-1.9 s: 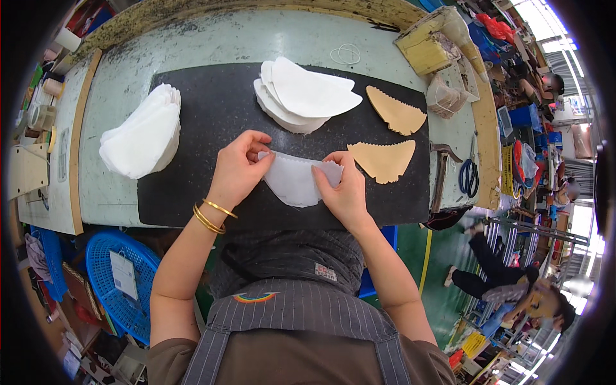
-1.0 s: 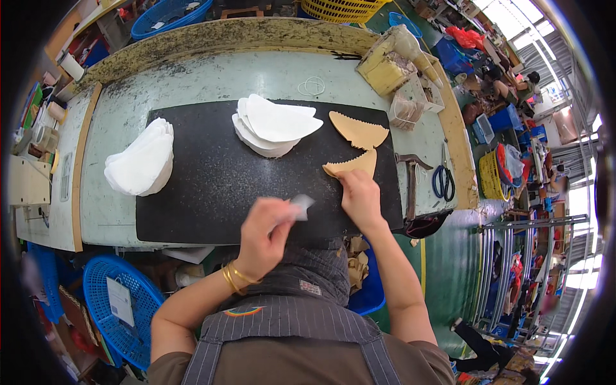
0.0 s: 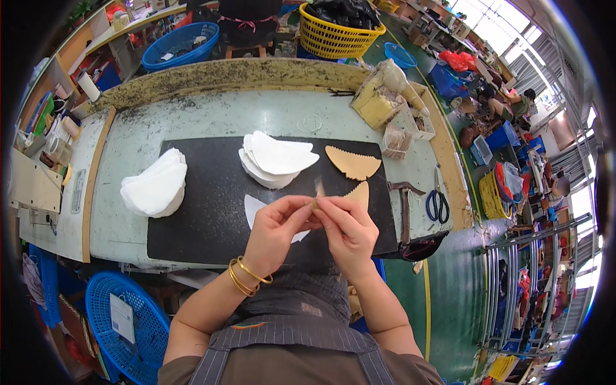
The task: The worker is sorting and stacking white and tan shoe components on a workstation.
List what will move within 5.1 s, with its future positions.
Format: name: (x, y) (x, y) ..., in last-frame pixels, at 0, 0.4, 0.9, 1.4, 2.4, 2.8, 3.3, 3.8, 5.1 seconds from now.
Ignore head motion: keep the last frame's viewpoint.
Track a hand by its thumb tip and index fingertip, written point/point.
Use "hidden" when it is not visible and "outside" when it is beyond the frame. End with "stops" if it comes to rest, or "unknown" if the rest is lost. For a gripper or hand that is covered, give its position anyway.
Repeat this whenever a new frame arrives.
white crescent fabric piece: (256, 212) (256, 212) (256, 212) (256, 212) (256, 212) (256, 212) (256, 212) (273, 221) (161, 170)
tan-backed serrated adhesive piece: (319, 194) (304, 202) (326, 240) (311, 252) (289, 273) (333, 284) (274, 226) (275, 225) (162, 170)
tan backing paper: hidden hidden hidden hidden (376, 303) (391, 300) hidden hidden hidden
left hand: (307, 209)/(317, 202) (311, 221)/(319, 207) (302, 236)/(307, 234) (279, 239)/(285, 237) (254, 228)/(262, 234) (312, 283)/(317, 273) (259, 211)/(257, 200) (261, 220)/(258, 189) (182, 196)/(154, 152)
right hand: (319, 216)/(324, 200) (322, 221)/(324, 210) (336, 216)/(326, 214) (369, 259)/(375, 251) (388, 273)/(385, 287) (325, 295)/(337, 275) (293, 222)/(308, 210) (290, 228)/(299, 216) (262, 293)/(263, 286)

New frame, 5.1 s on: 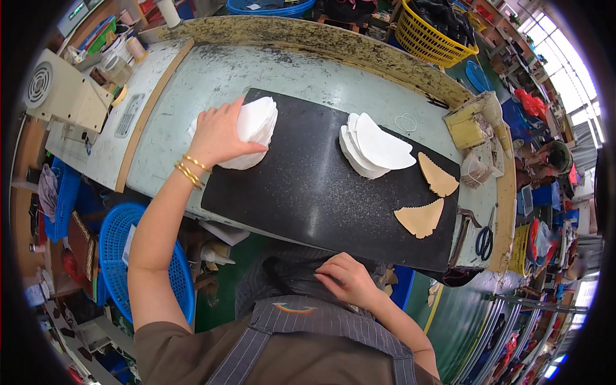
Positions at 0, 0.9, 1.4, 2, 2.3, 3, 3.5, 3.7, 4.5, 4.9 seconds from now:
white crescent fabric piece: (246, 121) (233, 126) stops
tan-backed serrated adhesive piece: (246, 121) (233, 126) stops
white crescent fabric piece: (382, 145) (386, 146) (357, 209) (332, 227) (348, 208) (355, 209) stops
tan-backed serrated adhesive piece: (421, 218) (421, 218) (421, 211) (458, 220) (458, 226) (422, 212) (415, 246) (410, 246) (389, 276) (357, 211)
left hand: (261, 155)/(239, 99) (371, 155)/(371, 148) (353, 265)/(360, 226) (399, 249)/(409, 220) (391, 256)/(406, 217) (396, 229)/(405, 223) (418, 267)/(425, 261) (412, 277)/(417, 275) (373, 260)/(378, 240) (342, 191)/(340, 178)
right hand: (319, 278)/(322, 272) (397, 141)/(398, 146) (392, 229)/(400, 217) (470, 232)/(468, 232) (446, 233)/(453, 223) (406, 235)/(416, 222) (423, 267)/(433, 263) (429, 258)/(427, 256) (403, 263)/(411, 252) (374, 205)/(384, 201)

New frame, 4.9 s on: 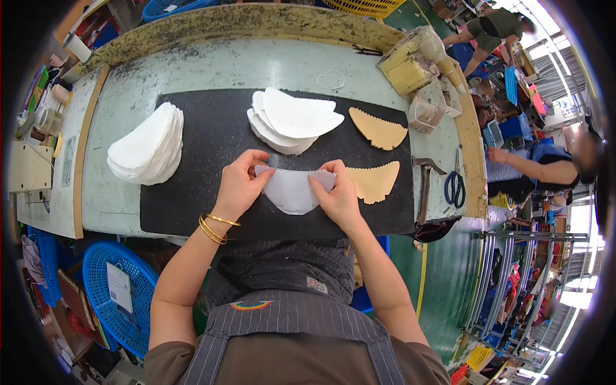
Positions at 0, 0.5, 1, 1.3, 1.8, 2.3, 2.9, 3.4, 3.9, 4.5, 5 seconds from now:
white crescent fabric piece: (293, 191) (303, 195) (290, 196) (279, 188) (279, 188) (279, 188) (279, 188) (279, 188) (284, 192) (294, 200) (152, 145)
tan-backed serrated adhesive piece: (374, 181) (366, 182) (376, 178) (365, 182) (391, 179) (334, 199) (315, 262) (322, 237) (284, 194) (294, 199) (152, 145)
left hand: (271, 173)/(266, 159) (287, 194)/(291, 169) (278, 199)/(264, 183) (318, 196)/(313, 170) (331, 192)/(343, 186) (335, 215)/(346, 203) (277, 210)/(279, 223) (299, 221)/(301, 196) (265, 180)/(263, 168) (285, 232)/(296, 199) (163, 170)/(146, 142)
right hand: (312, 180)/(322, 172) (345, 190)/(358, 175) (356, 188)/(358, 185) (333, 216)/(331, 197) (339, 209)/(357, 186) (351, 222)/(358, 208) (350, 251)/(340, 253) (345, 233)/(355, 221) (301, 198)/(314, 192) (344, 196)/(355, 189) (310, 144)/(299, 133)

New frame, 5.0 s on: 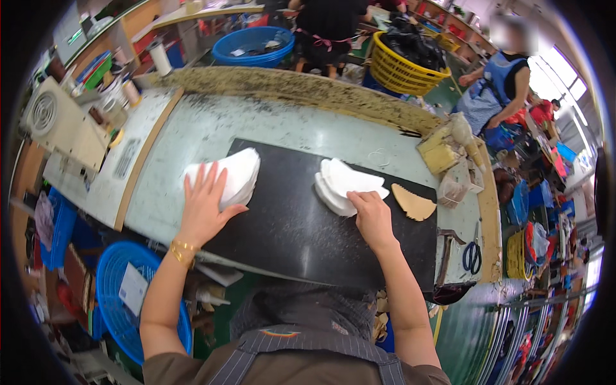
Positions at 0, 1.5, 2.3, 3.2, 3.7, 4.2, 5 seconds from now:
white crescent fabric piece: (354, 180) (339, 170) (345, 175) (358, 171) (342, 238) (335, 259) (331, 300)
tan-backed serrated adhesive piece: (413, 204) (413, 204) (413, 204) (413, 204) (413, 204) (406, 221) (370, 211)
left hand: (234, 197)/(224, 169) (332, 168)/(327, 168) (329, 164)/(330, 161) (331, 168)/(326, 170) (352, 263)/(355, 233) (347, 273)/(351, 250) (377, 235)/(385, 228)
right hand: (358, 205)/(351, 194) (343, 183)/(350, 185) (362, 181)/(362, 179) (374, 167)/(372, 170) (359, 240)/(364, 235) (392, 231)/(394, 225) (385, 240)/(391, 232)

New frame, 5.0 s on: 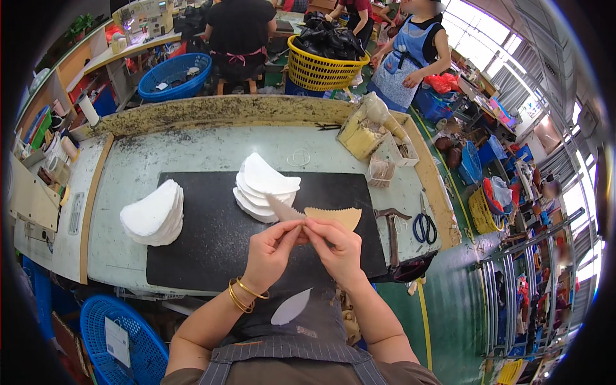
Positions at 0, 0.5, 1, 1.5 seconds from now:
white crescent fabric piece: (292, 307) (292, 307) (292, 307) (304, 282)
tan-backed serrated adhesive piece: (286, 210) (326, 282) (356, 322) (380, 292)
left hand: (298, 231)/(305, 223) (298, 260)/(303, 267) (337, 325)/(337, 314) (294, 299)/(311, 284)
right hand: (307, 234)/(310, 224) (341, 262)/(334, 261) (361, 324)/(372, 312) (390, 288)/(399, 278)

